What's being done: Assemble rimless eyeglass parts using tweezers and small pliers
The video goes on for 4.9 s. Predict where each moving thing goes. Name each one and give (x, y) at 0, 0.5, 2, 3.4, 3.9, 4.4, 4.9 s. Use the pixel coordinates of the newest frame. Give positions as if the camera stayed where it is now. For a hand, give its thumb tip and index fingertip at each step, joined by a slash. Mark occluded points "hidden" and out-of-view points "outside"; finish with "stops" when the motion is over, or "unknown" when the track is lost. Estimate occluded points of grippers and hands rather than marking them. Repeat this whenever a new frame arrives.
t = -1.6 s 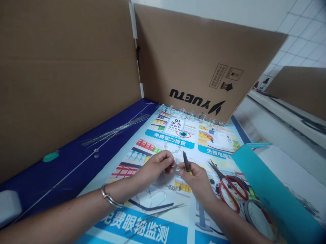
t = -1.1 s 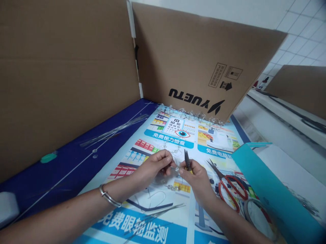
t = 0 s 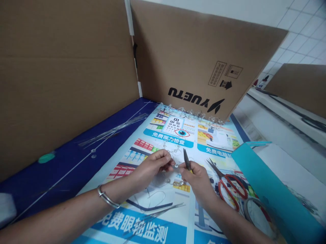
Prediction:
left hand: (171, 156)/(171, 162) (174, 161)/(172, 165) (174, 169)/(172, 164) (174, 164)/(173, 166) (174, 164)/(173, 166) (175, 165)/(173, 168) (174, 163)/(172, 166)
right hand: (182, 168)/(180, 169) (180, 169)/(178, 170) (180, 171)/(178, 167) (180, 172)/(180, 169) stops

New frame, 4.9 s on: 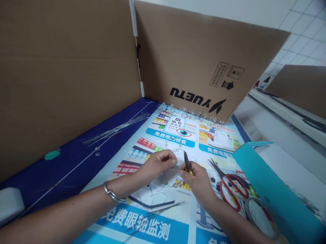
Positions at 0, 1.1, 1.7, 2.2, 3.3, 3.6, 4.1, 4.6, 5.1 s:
small yellow-handled pliers: (188, 165) (191, 158) (186, 166) stops
thin wire with clear beads: (176, 169) (175, 161) (172, 160) (171, 160) (173, 161) (172, 161) (173, 161) (174, 164) (174, 164)
left hand: (177, 161)/(175, 164) (173, 155)/(172, 157) (171, 152)/(172, 155) (170, 152)/(171, 155) (173, 155)/(173, 158) (172, 154)/(173, 156) (172, 154)/(174, 157) (175, 157)/(175, 162) (174, 158)/(176, 161)
right hand: (181, 171)/(181, 170) (190, 163)/(188, 170) (185, 169)/(188, 167) (186, 168)/(190, 168) (187, 168)/(190, 168) (187, 168)/(189, 167) (186, 168)/(188, 166) (185, 170)/(189, 169) (186, 169)/(190, 169)

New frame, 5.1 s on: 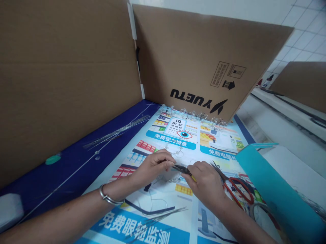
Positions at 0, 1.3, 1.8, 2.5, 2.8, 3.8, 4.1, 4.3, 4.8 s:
left hand: (173, 163)/(174, 166) (172, 161)/(173, 166) (171, 163)/(174, 165) (172, 164)/(176, 165) (172, 165)/(176, 165) (171, 165)/(175, 166) (170, 166)/(175, 167) (171, 166)/(175, 166) (170, 156)/(171, 160)

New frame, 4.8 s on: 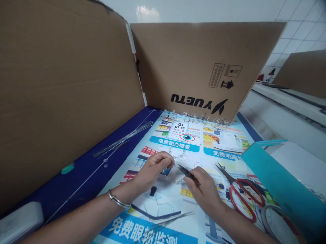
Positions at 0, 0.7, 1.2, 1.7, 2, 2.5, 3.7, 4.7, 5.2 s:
small yellow-handled pliers: (190, 175) (188, 174) (191, 172) (193, 169) (190, 170) (178, 191) (209, 167) (214, 169) (202, 165)
thin wire with clear beads: (175, 167) (175, 167) (175, 166) (177, 167) (175, 168) (164, 160) (172, 170) (174, 173) (170, 182)
left hand: (171, 159)/(172, 163) (172, 160)/(174, 164) (170, 157)/(171, 161) (171, 158)/(175, 162) (171, 159)/(173, 166) (160, 148)/(163, 151) (173, 159)/(173, 164) (175, 163)/(175, 168) (176, 166)/(179, 170)
right hand: (187, 178)/(190, 181) (186, 179)/(189, 180) (186, 177)/(188, 177) (188, 172)/(189, 176) (185, 174)/(186, 178) (175, 197)/(179, 192) (211, 169)/(217, 171) (216, 172)/(222, 172) (202, 167)/(209, 168)

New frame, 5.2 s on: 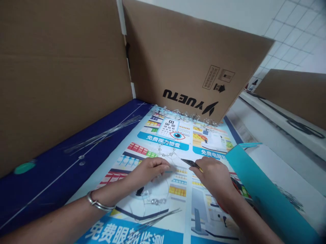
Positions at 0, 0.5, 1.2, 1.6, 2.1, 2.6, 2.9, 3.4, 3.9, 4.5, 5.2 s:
small yellow-handled pliers: (193, 164) (185, 167) (182, 170) (181, 168) (177, 172) (180, 169) (180, 169) (180, 169) (178, 173) stops
thin wire with clear beads: (160, 182) (156, 179) (156, 185) (157, 176) (158, 176) (160, 175) (161, 175) (162, 171) (164, 173) stops
left hand: (168, 166)/(169, 169) (167, 163)/(165, 170) (169, 174)/(168, 180) (165, 164)/(165, 170) (165, 163)/(165, 169) (166, 165)/(167, 170) (166, 166)/(166, 169) (164, 161)/(164, 164) (166, 162)/(165, 164) (166, 164)/(168, 165) (166, 165)/(168, 166)
right hand: (193, 166)/(199, 168) (184, 171)/(189, 174) (181, 173)/(185, 178) (180, 172)/(182, 170) (176, 176)/(178, 174) (178, 173)/(180, 177) (178, 172)/(181, 176) (180, 173)/(182, 172) (178, 176)/(180, 174) (178, 177)/(184, 176) (179, 177)/(184, 176)

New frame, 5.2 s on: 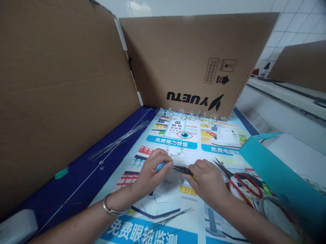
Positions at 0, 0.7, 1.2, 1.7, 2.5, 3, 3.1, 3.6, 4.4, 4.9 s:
left hand: (170, 163)/(172, 165) (172, 162)/(172, 163) (169, 159)/(170, 160) (168, 165)/(172, 163) (170, 167)/(175, 166) stops
right hand: (185, 175)/(192, 174) (180, 180)/(186, 184) (184, 177)/(188, 180) (186, 175)/(194, 180) (192, 172)/(194, 172) (194, 171)/(196, 172) (194, 171)/(195, 173) (192, 173)/(194, 174) (192, 175)/(194, 175) (190, 175)/(192, 176)

